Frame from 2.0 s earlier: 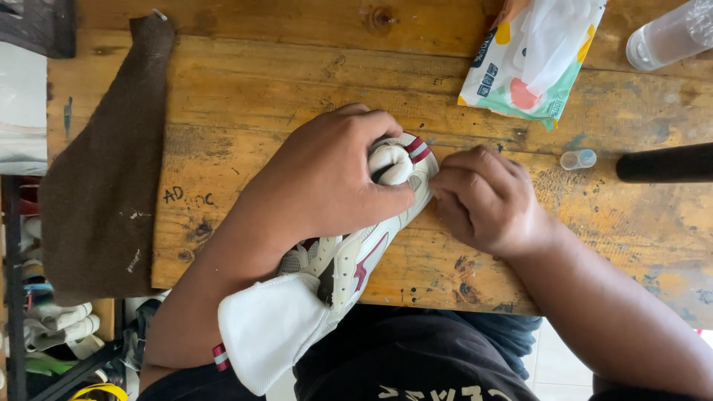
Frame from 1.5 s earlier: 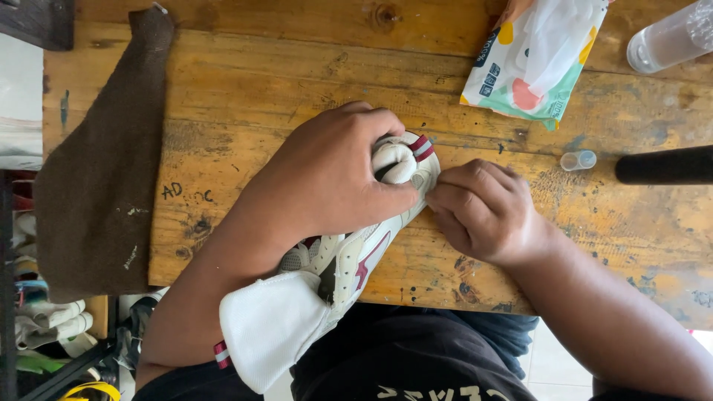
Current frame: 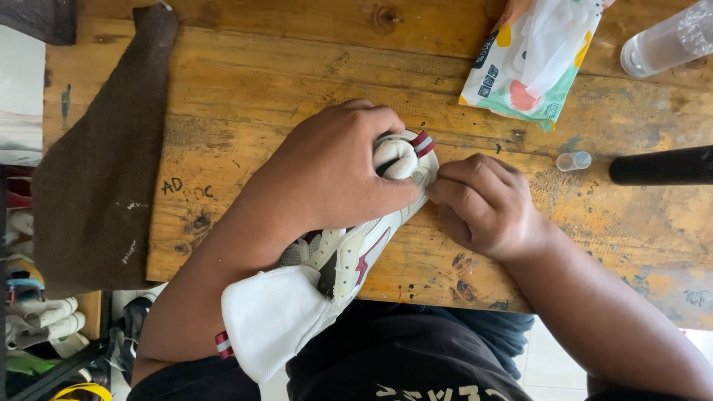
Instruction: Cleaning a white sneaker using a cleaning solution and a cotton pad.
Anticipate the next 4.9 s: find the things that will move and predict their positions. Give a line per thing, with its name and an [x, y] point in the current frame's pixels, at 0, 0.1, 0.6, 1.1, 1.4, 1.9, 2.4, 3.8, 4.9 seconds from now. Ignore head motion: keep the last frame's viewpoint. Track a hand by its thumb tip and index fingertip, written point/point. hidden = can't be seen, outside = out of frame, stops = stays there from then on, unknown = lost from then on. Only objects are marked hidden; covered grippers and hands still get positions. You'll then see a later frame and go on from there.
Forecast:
right hand: [448, 186]/[434, 187] [454, 169]/[439, 176] [440, 187]/[433, 187] [446, 179]/[437, 181] [449, 178]/[436, 180] [435, 195]/[432, 188] [427, 206]/[428, 195] [445, 185]/[438, 183] [430, 210]/[425, 198]

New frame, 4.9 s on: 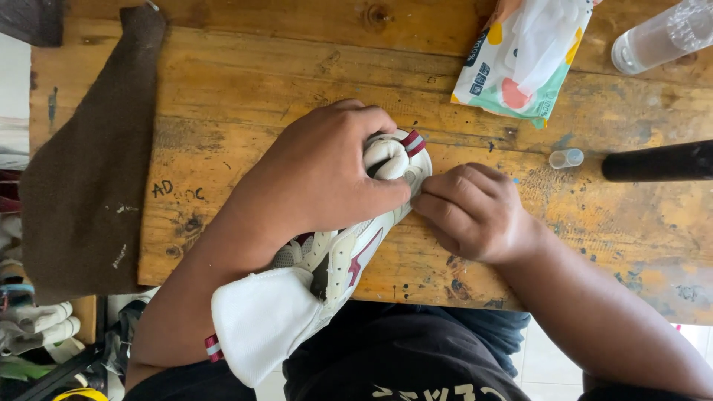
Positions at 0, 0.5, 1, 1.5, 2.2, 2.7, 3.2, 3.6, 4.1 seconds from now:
small white cotton pad: hidden hidden hidden hidden hidden [452, 187] [453, 176] [440, 171] [428, 179]
right hand: [424, 209]/[419, 197] [434, 188]/[429, 184] [424, 195]/[426, 188] [425, 207]/[421, 197] [412, 220]/[414, 210] [462, 173]/[465, 173] [462, 163]/[464, 165] [450, 165]/[452, 164] [437, 172]/[435, 174]

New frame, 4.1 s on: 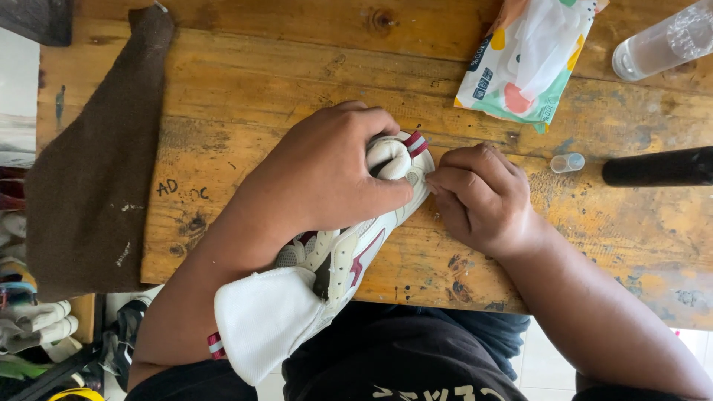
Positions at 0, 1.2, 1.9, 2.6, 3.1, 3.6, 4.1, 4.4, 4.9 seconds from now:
small white cotton pad: [429, 182] hidden [414, 216] hidden hidden hidden [451, 189] [470, 177] [410, 227]
right hand: [439, 174]/[436, 177] [434, 195]/[428, 197] [425, 216]/[424, 216] [442, 185]/[441, 187] [440, 183]/[444, 185] [438, 186]/[441, 188] [458, 181]/[464, 181] [466, 181]/[484, 164] [416, 241]/[418, 234]

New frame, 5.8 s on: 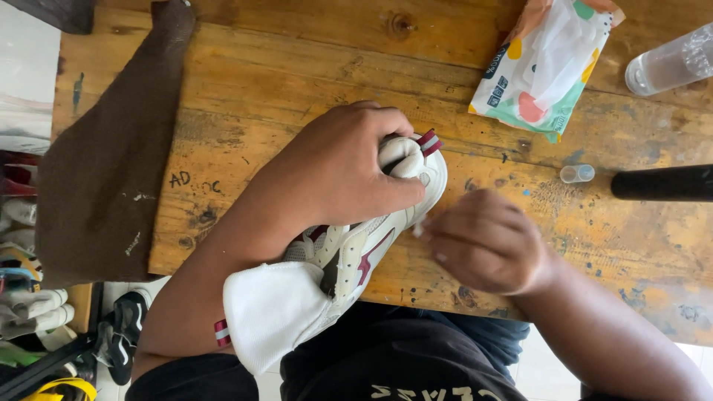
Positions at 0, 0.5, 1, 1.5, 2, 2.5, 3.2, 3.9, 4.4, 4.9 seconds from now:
small white cotton pad: [421, 229] [454, 211] [456, 213] [465, 193] [449, 184] [459, 181] [444, 185] hidden hidden hidden
left hand: [414, 189]/[403, 163] [413, 191]/[399, 165] [410, 189]/[398, 165] [412, 178]/[377, 165] [416, 188]/[405, 164] [422, 187]/[403, 165] [424, 182]/[399, 170] [427, 184]/[396, 172] [428, 186]/[395, 175] [424, 186]/[390, 174]
right hand: [423, 246]/[431, 248] [448, 203]/[454, 211] [450, 205]/[454, 210] [454, 193]/[488, 191] [453, 184]/[456, 177] [456, 174]/[458, 170] [450, 176]/[451, 177] [459, 183]/[450, 177] [459, 188]/[452, 182] [452, 201]/[444, 196]

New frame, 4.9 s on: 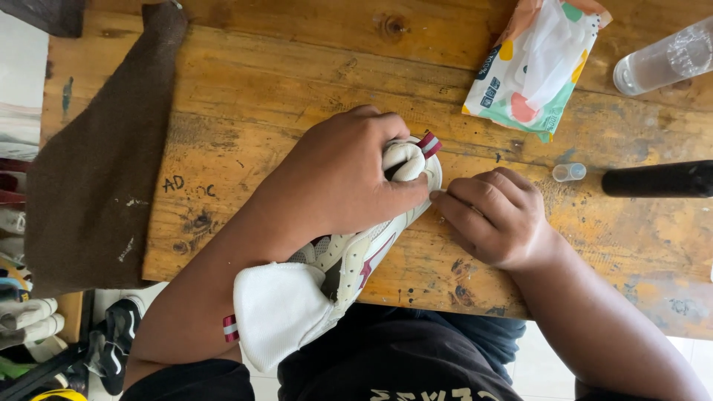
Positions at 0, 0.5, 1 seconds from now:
left hand: [421, 187]/[387, 176] [433, 185]/[450, 141] [424, 186]/[429, 166]
right hand: [449, 202]/[441, 197] [467, 156]/[465, 157] [470, 161]/[465, 161]

